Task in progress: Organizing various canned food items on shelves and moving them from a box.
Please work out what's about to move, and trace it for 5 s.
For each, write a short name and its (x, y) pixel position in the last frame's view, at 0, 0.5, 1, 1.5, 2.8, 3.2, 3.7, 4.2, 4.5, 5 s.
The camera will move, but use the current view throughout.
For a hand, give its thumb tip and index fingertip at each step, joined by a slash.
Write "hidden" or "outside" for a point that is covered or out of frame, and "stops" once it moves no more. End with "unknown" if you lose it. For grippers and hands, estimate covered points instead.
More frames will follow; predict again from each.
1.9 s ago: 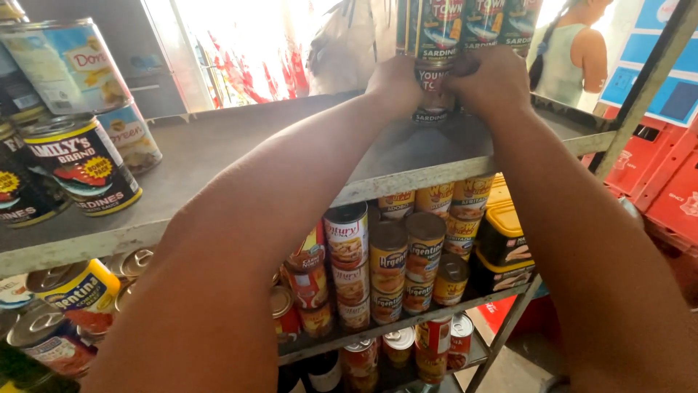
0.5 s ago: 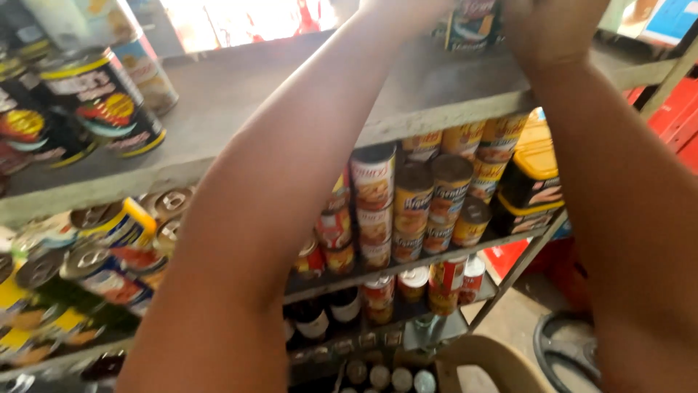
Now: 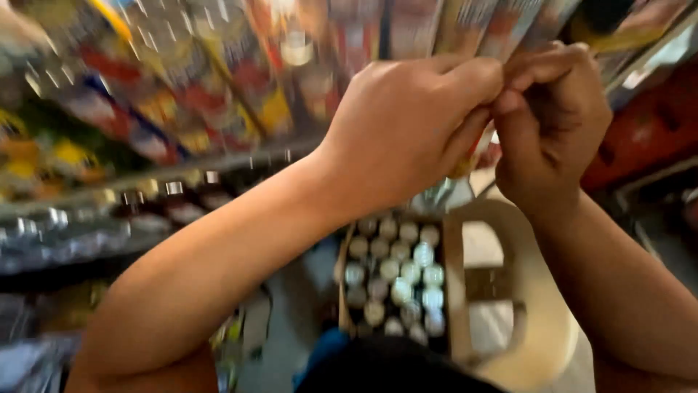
green-label pull-tab can: hidden (371, 282) (370, 269) (355, 261) (372, 274) stops
green and orange label can: hidden (391, 291) (391, 291) (391, 291) (409, 277) (401, 282) (396, 279) stops
left hand: (486, 105)/(484, 91) (377, 263)/(377, 258) (376, 282)/(367, 260) (360, 271)/(343, 248) (378, 305)/(383, 293) (373, 313)/(367, 284) (375, 296)/(363, 274) (383, 293)/(365, 282) (382, 315)/(380, 287) (380, 327)/(389, 309)
right hand: (510, 80)/(513, 84) (410, 256)/(412, 255) (400, 292)/(402, 264) (401, 288)/(400, 262) (414, 283)/(421, 262) (403, 296)/(408, 267) (407, 312)/(407, 289) (407, 317)/(407, 288) (413, 306)/(416, 281) (418, 289)/(428, 276)

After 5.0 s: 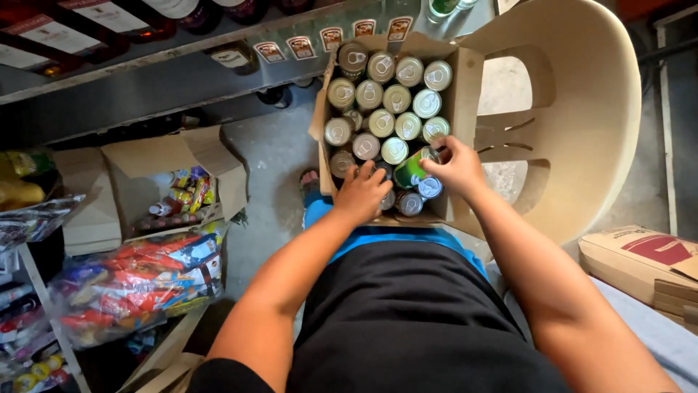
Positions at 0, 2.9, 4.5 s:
right hand: (422, 162)/(434, 147) outside (407, 190)/(398, 177)

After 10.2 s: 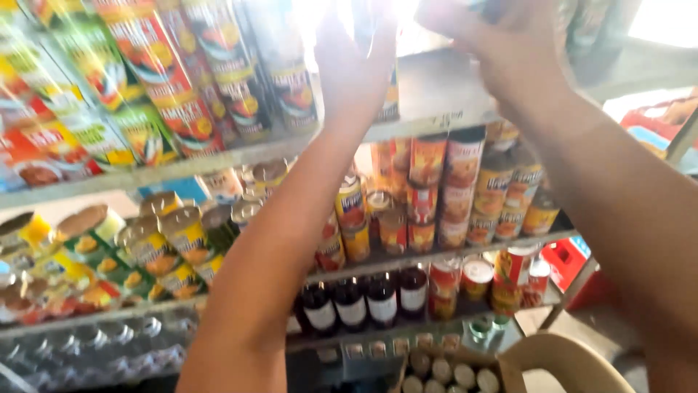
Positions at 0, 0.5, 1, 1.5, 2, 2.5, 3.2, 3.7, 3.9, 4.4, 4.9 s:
Young's Town sardine can: (376, 33) (369, 19) (371, 30) (373, 33) (391, 28) (498, 7) outside outside outside stops
Young's Town sardine can: (471, 9) outside outside outside outside outside hidden hidden hidden hidden hidden
Young's Town sardine can: (387, 98) (387, 98) (387, 98) (380, 105) (397, 98) (495, 73) (593, 61) (621, 57) (624, 47) (627, 42) (630, 39)
left hand: (391, 22)/(348, 13) (385, 32)/(360, 19) (386, 37)/(363, 26) (389, 57)/(361, 46) (392, 103)/(413, 86) (495, 84)/(475, 54) (585, 62)/(565, 40) (605, 57)/(590, 44) (598, 48)/(591, 48) (604, 40)/(585, 28) (619, 50)/(588, 24)
right hand: (438, 15)/outside outside outside (365, 29)/(369, 28) (392, 84)/(399, 67) (493, 69)/(494, 54) (593, 51)/(596, 37) (622, 47)/(634, 13) (625, 41)/(633, 8) (611, 53)/(621, 19) (614, 50)/(631, 8)

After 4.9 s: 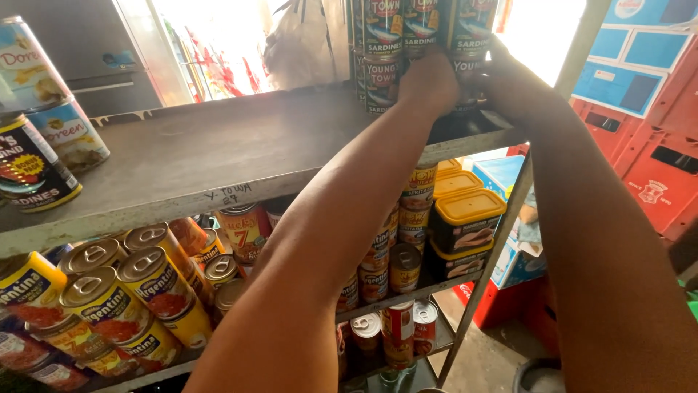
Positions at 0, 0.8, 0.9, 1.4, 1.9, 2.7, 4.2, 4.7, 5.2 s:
left hand: (463, 90)/(434, 60) (430, 166)/(436, 158) (423, 227)/(434, 225) outside outside outside outside outside outside
right hand: (458, 90)/(470, 47) (488, 164)/(489, 144) (461, 214)/(458, 197) outside outside outside outside outside outside

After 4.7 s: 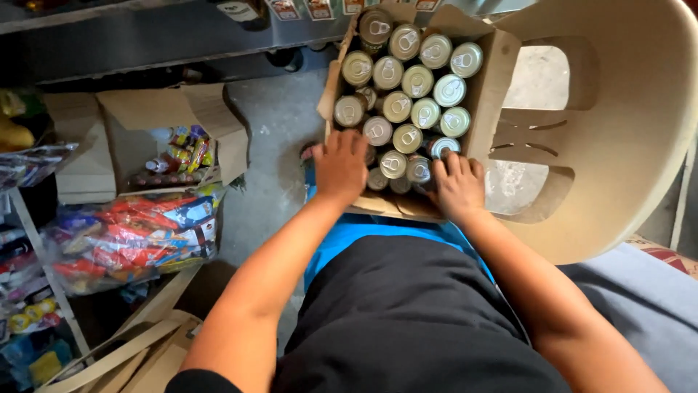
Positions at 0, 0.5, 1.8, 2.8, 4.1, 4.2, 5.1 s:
green-label pull-tab can: (393, 165) (407, 172) (410, 170) (410, 168) hidden hidden hidden
green and orange label can: hidden hidden hidden (415, 144) (388, 129) hidden hidden
gold-lidded pull-tab can: (425, 112) (425, 112) (425, 112) (425, 112) (425, 112) (425, 112) (449, 133)
orange-label pull-tab can: (396, 107) (396, 107) (396, 107) (396, 107) hidden hidden (410, 114)
left hand: (361, 167)/(364, 138) (429, 185)/(437, 166) (415, 214)/(426, 191) (408, 150)/(395, 121) (436, 138)/(446, 98) (436, 136)/(442, 98) (419, 131)/(412, 98)
right hand: (431, 194)/(438, 164) (452, 175)/(448, 147) (448, 186)/(444, 167) (453, 154)/(474, 111) (458, 170)/(465, 133) (458, 171)/(463, 137) (433, 146)/(465, 120)

